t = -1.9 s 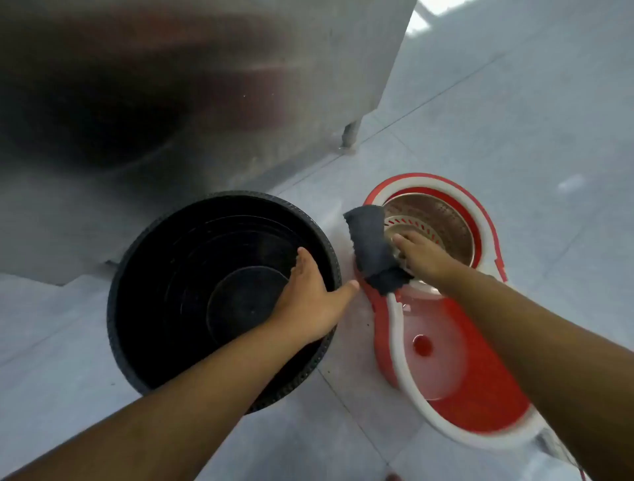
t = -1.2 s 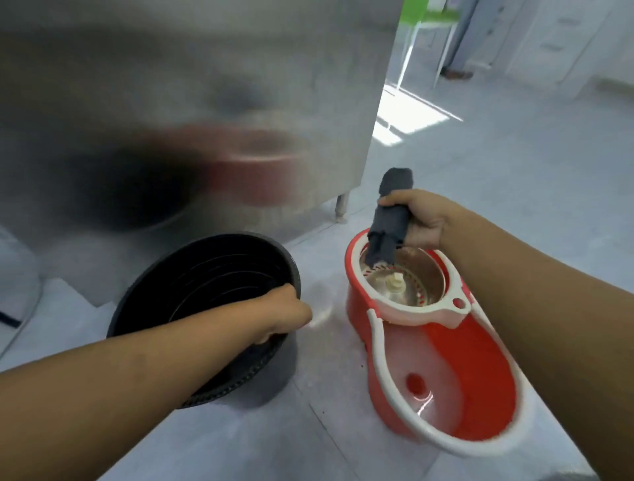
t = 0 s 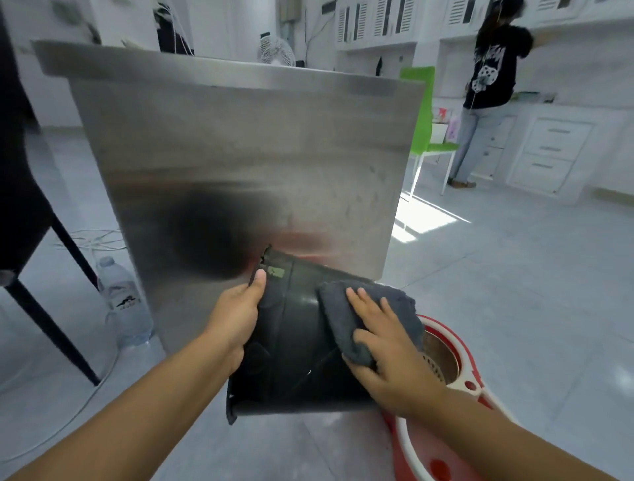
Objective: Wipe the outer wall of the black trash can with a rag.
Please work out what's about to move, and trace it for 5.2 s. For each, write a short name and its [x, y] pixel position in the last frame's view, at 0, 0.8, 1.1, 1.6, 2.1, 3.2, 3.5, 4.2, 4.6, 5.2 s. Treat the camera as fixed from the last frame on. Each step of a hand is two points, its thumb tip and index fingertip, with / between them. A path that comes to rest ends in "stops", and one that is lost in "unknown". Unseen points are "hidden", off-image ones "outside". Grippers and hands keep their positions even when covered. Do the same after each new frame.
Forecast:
black plastic trash can: [312, 342] [327, 300] [337, 343] [328, 321] [335, 322] [320, 309] [309, 308] [329, 316] [323, 303] [328, 315]
dark gray rag: [365, 315] [355, 306] [379, 292] [354, 314] [405, 286] [408, 323] [383, 306] [395, 280] [367, 315] [391, 294]
left hand: [268, 268]/[287, 288] [263, 253]/[285, 265] [293, 275]/[316, 287] [276, 267]/[299, 280] [292, 266]/[314, 275] [264, 257]/[283, 267] [243, 252]/[263, 265] [278, 267]/[290, 291] [267, 260]/[286, 274] [278, 263]/[286, 286]
right hand: [346, 354]/[347, 359] [317, 346]/[323, 286] [362, 293]/[357, 257] [320, 349]/[327, 289] [397, 285]/[385, 268] [408, 302]/[401, 305] [354, 332]/[377, 282] [390, 290]/[382, 257] [330, 355]/[339, 295] [380, 301]/[384, 266]

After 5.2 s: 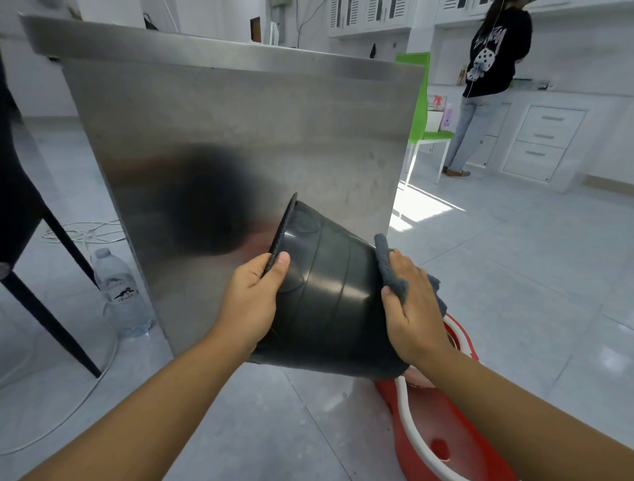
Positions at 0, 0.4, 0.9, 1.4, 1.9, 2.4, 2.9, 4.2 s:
black plastic trash can: [335, 300] [344, 306] [350, 316] [357, 329] [350, 316] [332, 316] [346, 309] [354, 316]
dark gray rag: [396, 278] [362, 301] [419, 273] [384, 269] [437, 306] [418, 286] [354, 295] [428, 302]
left hand: [285, 248]/[293, 271] [300, 258]/[308, 280] [296, 254]/[304, 282] [313, 264]/[315, 294] [316, 260]/[323, 269] [267, 255]/[282, 265] [296, 255]/[314, 274] [311, 267]/[312, 283]
right hand: [386, 285]/[389, 250] [337, 332]/[342, 271] [418, 273]/[405, 271] [386, 273]/[374, 248] [450, 291]/[428, 300] [418, 271]/[410, 268] [334, 338]/[321, 272] [429, 293]/[418, 312]

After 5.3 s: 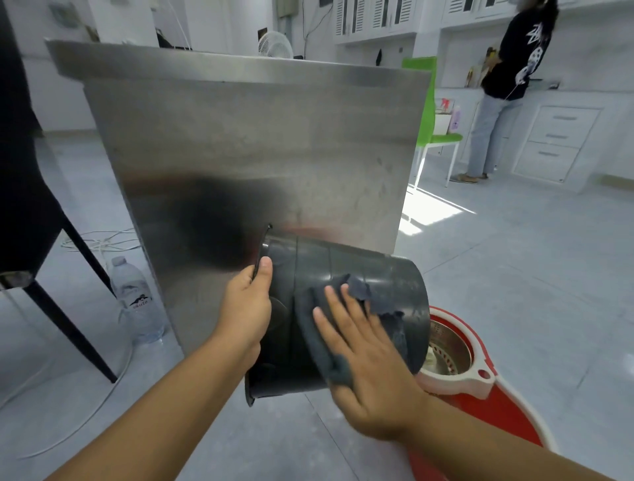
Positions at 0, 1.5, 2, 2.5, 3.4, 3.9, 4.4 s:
black plastic trash can: [337, 312] [366, 324] [334, 323] [339, 301] [342, 337] [350, 335] [362, 323]
dark gray rag: [352, 322] [436, 310] [425, 321] [418, 300] [353, 278] [334, 317] [448, 305]
left hand: [266, 255]/[288, 267] [335, 271]/[324, 299] [309, 264]/[315, 278] [275, 253]/[292, 274] [297, 262]/[305, 286] [302, 271]/[317, 289] [293, 267]/[305, 287]
right hand: [331, 371]/[318, 303] [436, 293]/[426, 302] [443, 297]/[420, 297] [403, 287]/[420, 265] [352, 320]/[345, 259] [322, 364]/[313, 293] [449, 295]/[431, 312]

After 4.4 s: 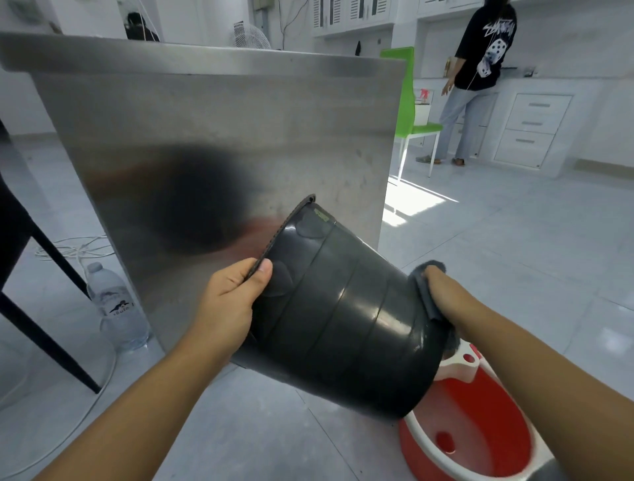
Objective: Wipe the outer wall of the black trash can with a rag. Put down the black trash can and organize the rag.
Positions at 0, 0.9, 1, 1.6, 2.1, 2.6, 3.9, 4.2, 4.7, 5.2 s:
black plastic trash can: [342, 315] [305, 301] [304, 299] [334, 334] [345, 346] [355, 368] [311, 382] [307, 379] [301, 398] [301, 398]
dark gray rag: [429, 293] [391, 257] [351, 272] [370, 269] [319, 287] [384, 295] [390, 307] [385, 309] [373, 316] [338, 335]
left hand: [270, 263]/[283, 283] [227, 249]/[251, 257] [230, 248]/[254, 258] [288, 275]/[288, 305] [282, 276]/[301, 291] [309, 286]/[287, 320] [323, 424]/[323, 412] [313, 433]/[319, 421] [361, 327]/[347, 340] [335, 296]/[337, 305]
right hand: [429, 282]/[413, 300] [367, 279]/[372, 239] [337, 311]/[336, 251] [365, 275]/[356, 240] [317, 340]/[303, 274] [385, 284]/[374, 291] [407, 271]/[391, 284] [400, 272]/[384, 284] [379, 274]/[358, 296] [328, 302]/[320, 305]

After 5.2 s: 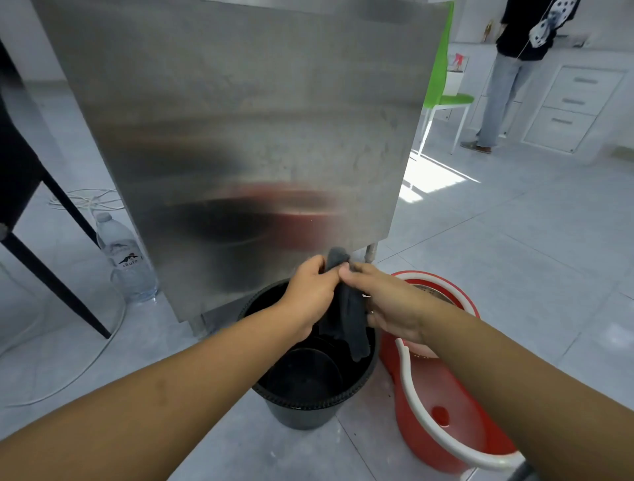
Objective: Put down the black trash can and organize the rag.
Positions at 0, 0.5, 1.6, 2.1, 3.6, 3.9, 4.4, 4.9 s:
dark gray rag: [347, 303] [342, 297] [336, 350] [362, 376] [341, 284] [344, 279] [348, 291] [391, 267]
left hand: [347, 263]/[349, 272] [344, 254]/[340, 279] [301, 335]/[305, 343] [378, 336]/[392, 358] [322, 253]/[316, 231] [323, 260]/[322, 254] [320, 245]/[323, 253] [375, 273]/[372, 246]
right hand: [340, 267]/[330, 270] [327, 307]/[334, 266] [369, 319]/[366, 323] [377, 310]/[381, 308] [374, 255]/[369, 257] [378, 247]/[376, 248] [376, 259]/[377, 258] [412, 254]/[406, 244]

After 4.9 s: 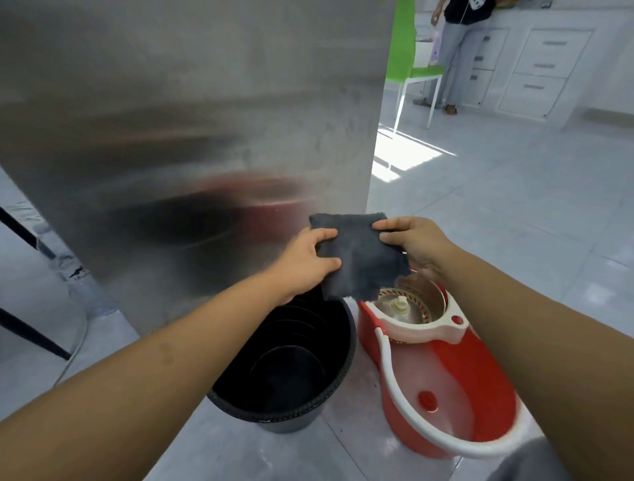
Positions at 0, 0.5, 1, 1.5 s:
dark gray rag: [359, 255] [364, 275] [365, 288] [366, 292]
left hand: [340, 264]/[336, 234] [344, 283]/[344, 272] [342, 301]/[329, 271] [350, 306]/[344, 295]
right hand: [380, 239]/[373, 229] [379, 269]/[372, 252] [378, 284]/[369, 267] [369, 292]/[373, 288]

